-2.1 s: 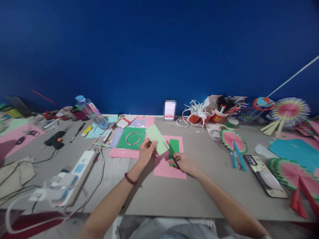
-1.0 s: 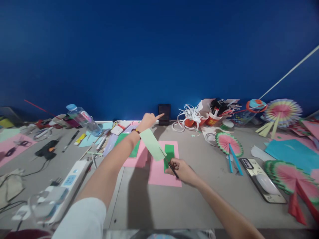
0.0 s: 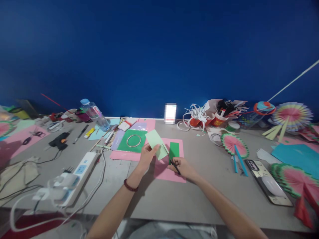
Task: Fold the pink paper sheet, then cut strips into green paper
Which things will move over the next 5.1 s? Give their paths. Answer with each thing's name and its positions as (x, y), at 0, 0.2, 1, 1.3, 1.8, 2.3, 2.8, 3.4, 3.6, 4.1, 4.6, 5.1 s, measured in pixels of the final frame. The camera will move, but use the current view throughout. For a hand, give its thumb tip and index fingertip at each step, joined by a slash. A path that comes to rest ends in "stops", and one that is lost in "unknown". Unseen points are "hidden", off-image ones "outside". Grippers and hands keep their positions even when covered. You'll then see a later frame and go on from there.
light green paper: (157, 144) (156, 145) (155, 144) (155, 144) (155, 144) (157, 145) (160, 148) (160, 148) (160, 148) (160, 149) (160, 149) (161, 151)
left hand: (161, 145)/(159, 147) (160, 146)/(159, 148) (160, 146)/(158, 148) (160, 146)/(158, 148) (160, 146)/(158, 148) (162, 148)/(160, 150) (165, 151)/(163, 152) (165, 151)/(163, 152) (166, 151)/(163, 152) (166, 151)/(163, 153) (161, 147)/(159, 149) (163, 149)/(161, 150)

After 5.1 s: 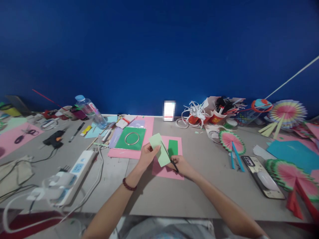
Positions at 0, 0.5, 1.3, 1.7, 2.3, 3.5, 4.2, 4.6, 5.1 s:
light green paper: (160, 149) (161, 150) (161, 150) (162, 151) (162, 156) (164, 158) (163, 160) (162, 156) (165, 149)
black-handled scissors: (170, 159) (171, 158) (170, 157) (171, 159) (170, 160) (170, 158) (170, 155) (173, 154) (177, 151)
left hand: (162, 146)/(160, 147) (164, 148)/(161, 148) (163, 147)/(161, 148) (163, 147)/(161, 148) (160, 144)/(159, 146) (164, 148)/(160, 151) (164, 148)/(161, 151) (162, 146)/(159, 148) (167, 151)/(164, 149)
right hand: (165, 166)/(173, 166) (165, 166)/(174, 165) (165, 167)/(173, 165) (167, 167)/(173, 166) (171, 169)/(173, 167) (171, 167)/(174, 166) (166, 162)/(173, 164) (168, 160)/(169, 161) (169, 156)/(173, 157)

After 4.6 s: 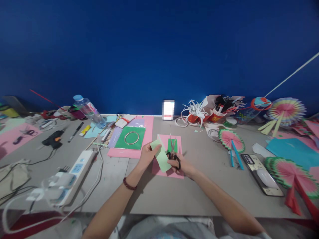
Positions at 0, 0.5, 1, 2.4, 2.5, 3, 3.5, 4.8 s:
light green paper: (161, 155) (165, 148) (153, 137) (156, 139) stops
black-handled scissors: (173, 153) (177, 150) (170, 155) stops
left hand: (162, 145)/(159, 147) (166, 150)/(164, 148) (155, 140)/(151, 136) (157, 142)/(154, 137) stops

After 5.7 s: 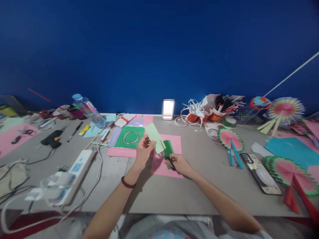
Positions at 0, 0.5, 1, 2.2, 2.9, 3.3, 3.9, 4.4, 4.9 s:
light green paper: (155, 138) (155, 138) (155, 138) (156, 141) (160, 144) stops
left hand: (156, 141)/(152, 136) (156, 141)/(153, 136) (156, 141)/(153, 136) (159, 143)/(158, 144) (163, 146)/(161, 148) (163, 146)/(161, 148) (163, 146)/(161, 149) (163, 146)/(161, 149) (160, 144)/(159, 144)

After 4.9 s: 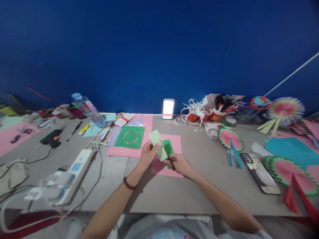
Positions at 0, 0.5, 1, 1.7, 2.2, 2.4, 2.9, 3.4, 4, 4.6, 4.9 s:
light green paper: (159, 145) (159, 146) (159, 148) (159, 146) (161, 150) stops
left hand: (160, 143)/(159, 144) (158, 141)/(157, 143) (159, 143)/(158, 144) (159, 143)/(158, 145) (163, 146)/(162, 147) (164, 148)/(163, 149) (165, 149)/(164, 150) stops

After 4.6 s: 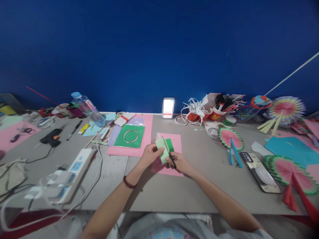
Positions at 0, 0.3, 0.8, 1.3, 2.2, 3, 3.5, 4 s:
light green paper: (162, 150) (163, 150) (162, 150) (163, 150) (163, 146) (152, 136) (155, 137) (155, 137)
black-handled scissors: (169, 154) (170, 154) (169, 154) (169, 153) (176, 149) (169, 155) stops
left hand: (165, 148)/(163, 151) (165, 148)/(163, 151) (165, 148)/(162, 152) (165, 149)/(161, 152) (163, 146)/(161, 145) (154, 138)/(146, 133) (156, 140)/(149, 135) (156, 140)/(150, 134)
right hand: (164, 159)/(169, 162) (164, 159)/(170, 162) (164, 158)/(171, 162) (164, 159)/(171, 162) (168, 154)/(172, 155) (163, 161)/(170, 161) stops

